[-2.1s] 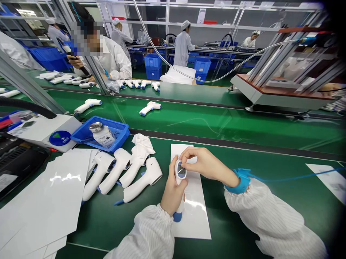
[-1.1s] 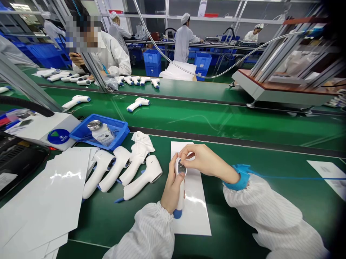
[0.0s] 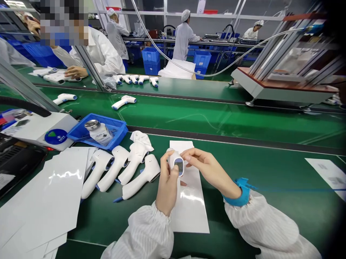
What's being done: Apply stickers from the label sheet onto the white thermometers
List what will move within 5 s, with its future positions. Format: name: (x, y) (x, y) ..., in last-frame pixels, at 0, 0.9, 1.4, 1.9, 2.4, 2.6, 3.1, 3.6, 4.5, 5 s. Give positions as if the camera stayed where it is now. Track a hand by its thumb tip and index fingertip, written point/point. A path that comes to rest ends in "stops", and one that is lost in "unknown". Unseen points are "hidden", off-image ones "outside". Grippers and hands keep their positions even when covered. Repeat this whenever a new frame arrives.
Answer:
white and blue thermometer: (176, 171) (175, 169) (173, 166) (174, 171) (178, 179) (178, 179) stops
left hand: (175, 163)/(173, 153) (174, 164)/(170, 152) (171, 163)/(167, 151) (171, 162)/(168, 151) (167, 161)/(170, 149) (169, 163)/(171, 150) (179, 181)/(172, 150) (181, 180)/(173, 150) (182, 174)/(174, 152) (184, 177)/(175, 152)
right hand: (185, 155)/(183, 159) (180, 162)/(183, 167) (178, 165)/(179, 166) (176, 163)/(177, 154) (174, 166)/(180, 159) (177, 164)/(181, 157) (180, 163)/(184, 156) (181, 162)/(186, 157) (182, 161)/(186, 152) (174, 168)/(174, 155)

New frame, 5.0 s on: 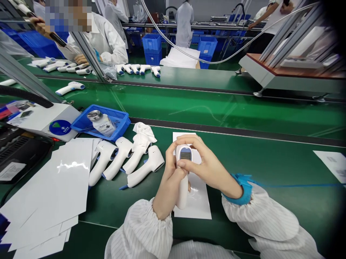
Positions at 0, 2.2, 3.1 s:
white and blue thermometer: (183, 171) (172, 95) (172, 95)
white and blue thermometer: hidden (253, 166) (171, 153)
left hand: (189, 166)/(179, 142) (232, 184)/(221, 150) (178, 144)/(166, 131)
right hand: (179, 157)/(179, 145) (278, 172)/(264, 152) (186, 146)/(182, 147)

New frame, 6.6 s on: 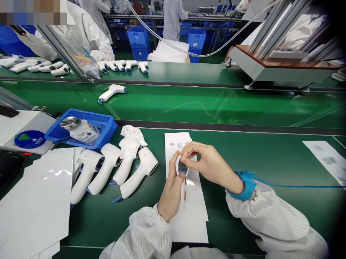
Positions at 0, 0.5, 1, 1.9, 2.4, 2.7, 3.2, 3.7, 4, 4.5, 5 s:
white and blue thermometer: (182, 176) (182, 177) (182, 177) (174, 169) (177, 174) (179, 183) (178, 181) (181, 184) (182, 187) (180, 187) (175, 181)
left hand: (181, 171)/(178, 153) (182, 171)/(179, 152) (183, 171)/(179, 153) (174, 163)/(173, 154) (174, 161)/(174, 153) (183, 169)/(172, 151) (184, 169)/(173, 149) (187, 175)/(177, 150) (188, 176)/(177, 151) (189, 185)/(175, 153) (186, 185)/(170, 151)
right hand: (184, 158)/(184, 161) (184, 158)/(183, 161) (184, 158)/(184, 160) (183, 165)/(187, 170) (183, 163)/(188, 157) (186, 157)/(184, 156) (184, 170)/(188, 170) (185, 162)/(189, 154) (177, 170)/(177, 156) (177, 166)/(173, 159) (173, 172)/(167, 157)

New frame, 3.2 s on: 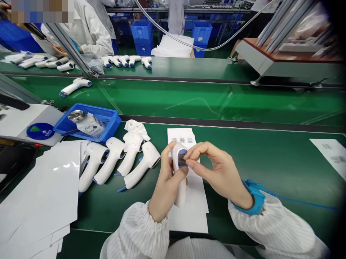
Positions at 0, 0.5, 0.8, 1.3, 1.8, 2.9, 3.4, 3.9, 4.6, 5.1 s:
white and blue thermometer: (180, 173) (183, 175) (184, 177) (182, 177) (178, 171) (159, 89) stops
white and blue thermometer: (143, 165) (143, 165) (143, 165) (143, 165) (143, 165) (143, 165) (143, 165) (143, 165) (179, 169) (181, 173)
glossy white label backing sheet: (189, 189) (189, 189) (189, 189) (189, 189) (189, 189) (152, 203) (94, 203) (46, 202) (42, 194) (42, 194)
left hand: (186, 162)/(176, 143) (189, 167)/(179, 144) (190, 168)/(180, 145) (190, 177)/(177, 146) (187, 177)/(173, 144) (138, 192)/(142, 191) unknown
right hand: (186, 162)/(190, 161) (187, 155)/(192, 146) (180, 162)/(179, 148) (179, 159)/(175, 151) (176, 163)/(170, 148) unknown

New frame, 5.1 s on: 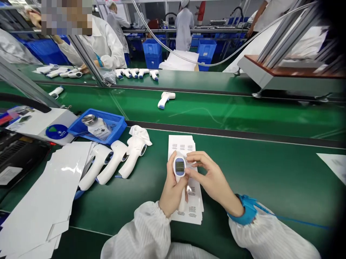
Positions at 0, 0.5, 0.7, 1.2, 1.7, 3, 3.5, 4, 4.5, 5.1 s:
white and blue thermometer: (181, 179) (183, 178) (182, 177) (180, 177) (181, 178) (181, 176) (180, 175) (179, 174) (176, 166) (174, 173)
right hand: (186, 168)/(185, 161) (184, 155)/(187, 158) (183, 158)/(186, 163) (180, 168)/(183, 162) (182, 157)/(185, 155) (181, 155)/(184, 148) (182, 155)/(184, 149) (182, 156)/(182, 152) (184, 153)/(186, 157) (182, 155)/(185, 149)

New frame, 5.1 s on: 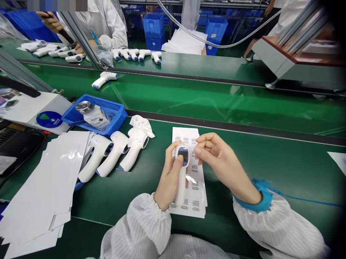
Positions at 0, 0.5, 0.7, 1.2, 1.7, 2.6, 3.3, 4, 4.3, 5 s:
white and blue thermometer: (182, 171) (179, 163) (189, 136) (192, 92) stops
white and blue thermometer: (133, 150) (133, 150) (133, 150) (141, 153) (183, 174) (184, 168) stops
left hand: (183, 154)/(180, 143) (195, 180)/(176, 138) (169, 164)/(160, 133) (146, 162)/(130, 142) (193, 163)/(176, 142) (194, 156)/(182, 139) (194, 157)/(181, 139) (188, 156)/(180, 140) stops
right hand: (190, 151)/(193, 145) (176, 168)/(177, 149) (188, 140)/(189, 132) (173, 127)/(171, 120) (193, 148)/(185, 146) (188, 153)/(192, 151) (187, 151)/(192, 149) (187, 151)/(191, 148) (187, 147)/(192, 140) (189, 148)/(190, 140)

